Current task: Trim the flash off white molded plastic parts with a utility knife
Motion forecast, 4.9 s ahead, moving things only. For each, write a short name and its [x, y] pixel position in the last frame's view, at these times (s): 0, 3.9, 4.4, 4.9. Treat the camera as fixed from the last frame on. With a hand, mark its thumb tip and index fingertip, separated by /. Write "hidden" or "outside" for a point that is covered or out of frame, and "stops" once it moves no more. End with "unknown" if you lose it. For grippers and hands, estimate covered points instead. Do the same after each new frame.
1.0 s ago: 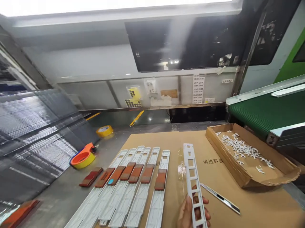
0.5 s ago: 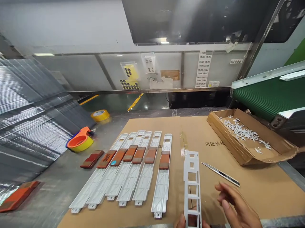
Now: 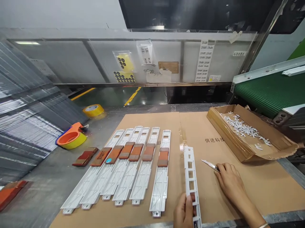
white plastic strip with square holes: [192, 189] hidden [192, 171] [191, 168]
utility knife: [218, 169] [196, 165] [196, 169] [196, 167]
right hand: [216, 169]/[217, 168] [194, 162]/[188, 156] [194, 163]/[189, 160] [192, 163]/[189, 162]

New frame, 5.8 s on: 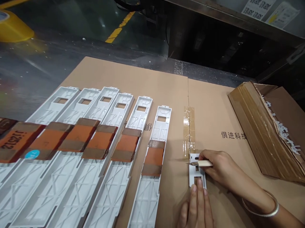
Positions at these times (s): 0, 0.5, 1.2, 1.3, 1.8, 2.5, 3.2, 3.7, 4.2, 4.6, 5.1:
utility knife: [210, 163] [212, 161] [222, 175] [222, 175] [222, 175] [227, 176] [218, 148] [222, 144] [208, 185] stops
left hand: [208, 212]/[205, 189] [210, 213]/[205, 190] [208, 214]/[204, 190] [207, 213]/[204, 190] [208, 214]/[205, 191] [208, 213]/[204, 190] [211, 214]/[204, 189] [208, 213]/[204, 189] [209, 214]/[206, 195] [209, 213]/[205, 193] [214, 212]/[204, 192]
right hand: [205, 164]/[200, 165] [205, 162]/[201, 164] [215, 174]/[212, 173] [215, 175]/[212, 173] [215, 175]/[213, 174] [216, 174]/[213, 171] [209, 154]/[215, 156] [213, 155]/[218, 152] [202, 176]/[196, 167] [202, 175]/[197, 165] [201, 175]/[198, 168]

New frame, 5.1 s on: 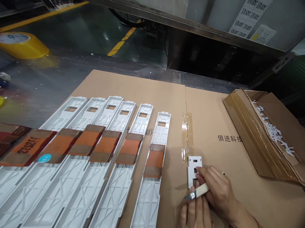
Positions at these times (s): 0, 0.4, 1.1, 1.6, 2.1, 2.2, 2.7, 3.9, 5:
utility knife: [205, 187] [205, 186] [221, 176] [221, 176] [222, 176] [223, 175] [220, 155] [208, 163] [204, 155]
left hand: [213, 214]/[203, 195] [214, 215]/[204, 194] [205, 212]/[203, 191] [207, 212]/[204, 192] [207, 212]/[203, 191] [207, 213]/[203, 191] [208, 214]/[203, 191] stops
right hand: [199, 176]/[196, 170] [199, 176]/[195, 173] [213, 176]/[213, 177] [213, 175]/[212, 175] [213, 175]/[211, 172] [213, 174]/[211, 172] [208, 159]/[214, 161] [203, 165]/[199, 167] [196, 154]/[200, 159]

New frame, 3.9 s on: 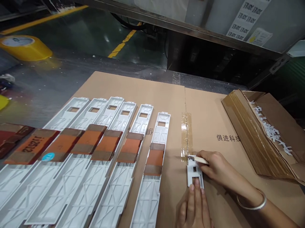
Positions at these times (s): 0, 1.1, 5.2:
utility knife: [207, 162] [203, 154] [227, 178]
right hand: [202, 164]/[198, 166] [195, 153]/[199, 158] [217, 178]/[214, 176]

